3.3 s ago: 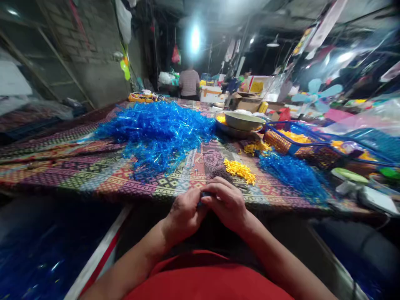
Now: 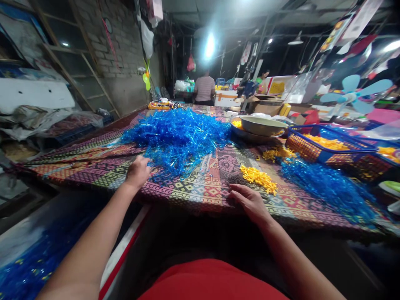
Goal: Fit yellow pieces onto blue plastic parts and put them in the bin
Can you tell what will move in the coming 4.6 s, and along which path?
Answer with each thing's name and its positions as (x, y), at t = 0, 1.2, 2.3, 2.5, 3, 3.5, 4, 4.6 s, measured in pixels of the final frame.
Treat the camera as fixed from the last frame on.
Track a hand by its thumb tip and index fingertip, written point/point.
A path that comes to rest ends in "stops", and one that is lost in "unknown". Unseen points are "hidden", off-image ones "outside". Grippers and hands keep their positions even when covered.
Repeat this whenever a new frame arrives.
translucent blue plastic shell: hidden (212, 194) (218, 198) (216, 199) (216, 202) (218, 208) (217, 208) (219, 211)
left hand: (149, 166)/(152, 165) (215, 185)/(214, 187) (220, 189)/(220, 191) (219, 190)/(217, 191) (221, 194)/(219, 194) (222, 197)/(219, 197) (222, 198)/(220, 197) (223, 202)/(224, 199)
right hand: (231, 191)/(229, 186) (228, 204)/(224, 203) (277, 191)/(273, 191) (272, 192)/(268, 194) (274, 193)/(270, 194) (275, 191)/(271, 194) (269, 189)/(270, 196) (270, 190)/(268, 195)

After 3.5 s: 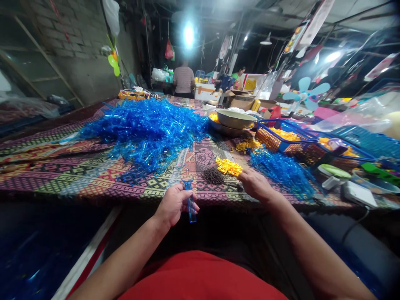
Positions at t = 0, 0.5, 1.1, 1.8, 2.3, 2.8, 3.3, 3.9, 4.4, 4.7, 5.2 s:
translucent blue plastic shell: (191, 203) (189, 203) (191, 206) (191, 209) (194, 211) (193, 213) (189, 213) (181, 213) (183, 214) (185, 214) (179, 212)
small yellow plastic piece: hidden hidden hidden (231, 178) (213, 186) (195, 198) hidden hidden hidden hidden hidden
left hand: (194, 192)/(192, 191) (194, 193)/(193, 192) (195, 196)/(197, 193) (196, 199)/(195, 200) (199, 202)/(198, 202) (198, 206)/(200, 201) (193, 195)/(193, 202) (188, 192)/(189, 202) (190, 193)/(190, 203) (191, 193)/(191, 203) (185, 192)/(185, 202)
right hand: (243, 180)/(241, 183) (239, 179)/(240, 185) (240, 179)/(238, 184) (235, 180)/(232, 184) (216, 188)/(216, 189) (198, 197)/(197, 200) (196, 197)/(189, 196) (219, 184)/(217, 186) (214, 184)/(215, 187) (210, 183)/(212, 187) (209, 180)/(207, 183)

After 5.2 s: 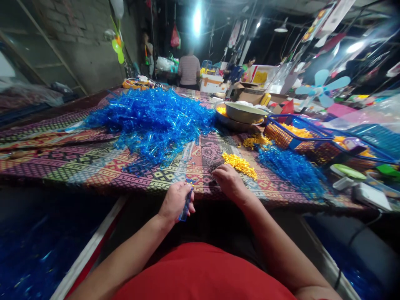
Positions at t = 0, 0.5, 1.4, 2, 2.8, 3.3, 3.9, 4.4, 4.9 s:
translucent blue plastic shell: (186, 205) (185, 207) (187, 208) (191, 208) (197, 197) (199, 192) (200, 192) (201, 193) (203, 195)
tiny dark metal spring: hidden hidden hidden (214, 179) (206, 185) (205, 187) (204, 189) (203, 187) (206, 186)
left hand: (192, 185)/(192, 195) (191, 186)/(191, 196) (194, 187)/(194, 197) (198, 187)/(198, 197) (202, 189)/(201, 198) (201, 190)/(201, 198) (202, 193)/(203, 199) (204, 195)/(204, 202) (205, 196)/(207, 199)
right hand: (216, 174)/(214, 177) (220, 176)/(217, 180) (223, 179)/(221, 183) (216, 181)/(215, 179) (208, 191)/(208, 187) (208, 190)/(208, 191) (206, 190)/(208, 193) (209, 192)/(205, 191) (211, 190)/(208, 187)

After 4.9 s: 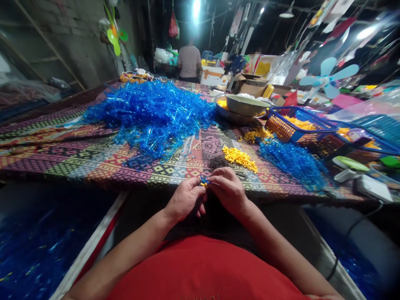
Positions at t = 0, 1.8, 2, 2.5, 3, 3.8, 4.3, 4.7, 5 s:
translucent blue plastic shell: (202, 187) (191, 196) (188, 196) (180, 194) (170, 194) (187, 187) (192, 189) (193, 187) (193, 185)
small yellow plastic piece: (203, 184) (194, 177) (191, 177) (180, 175) (165, 175) (187, 173) (194, 176) stops
translucent blue plastic cover: hidden hidden hidden (247, 149) (186, 171) (194, 180) stops
left hand: (205, 189)/(207, 192) (195, 178)/(195, 182) (192, 178)/(192, 182) (182, 177)/(182, 178) (167, 180)/(165, 178) (190, 178)/(191, 170) (197, 182)/(198, 169) (195, 181)/(201, 173) (196, 180)/(203, 173)
right hand: (211, 183)/(207, 180) (274, 164)/(269, 164) (274, 164)/(269, 163) (249, 156)/(246, 153) (192, 175)/(193, 174) (195, 177)/(190, 171) (200, 179)/(196, 173) stops

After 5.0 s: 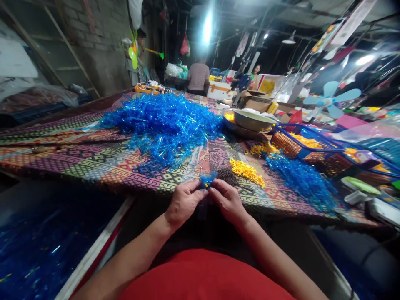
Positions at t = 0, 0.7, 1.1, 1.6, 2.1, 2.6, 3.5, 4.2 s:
translucent blue plastic shell: (204, 196) (204, 199) (208, 194) (199, 186) (199, 183) (212, 197) (208, 200) (199, 195)
small yellow plastic piece: (206, 185) (208, 183) (206, 182) (202, 180) (198, 178) hidden hidden hidden
translucent blue plastic cover: (206, 193) (205, 196) (209, 193) (200, 184) (200, 182) (214, 195) (210, 198) (201, 194)
left hand: (208, 191)/(214, 185) (207, 189)/(212, 183) (209, 192)/(211, 182) (209, 184)/(209, 181) (208, 186)/(204, 182) (214, 208)/(216, 197) (207, 209)/(212, 200) (206, 196)/(203, 186)
right hand: (209, 189)/(205, 186) (207, 189)/(208, 189) (211, 186)/(210, 186) (200, 201)/(201, 203) (199, 204)/(200, 221) (208, 214)/(209, 181) (217, 202)/(210, 186) (214, 201)/(210, 192)

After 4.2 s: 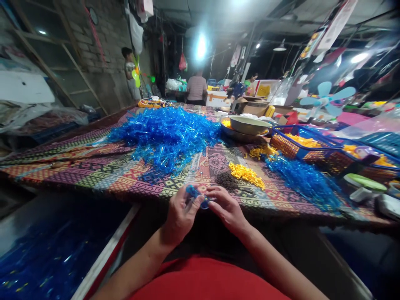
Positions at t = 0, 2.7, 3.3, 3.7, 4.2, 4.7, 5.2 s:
translucent blue plastic shell: hidden hidden hidden (184, 169) (206, 184) (202, 197) (198, 189)
right hand: (211, 202)/(207, 194) (214, 192)/(212, 191) (215, 191)/(212, 190) (215, 190)/(212, 190) (216, 186)/(215, 174) (231, 183)/(227, 176) (243, 178)/(241, 180)

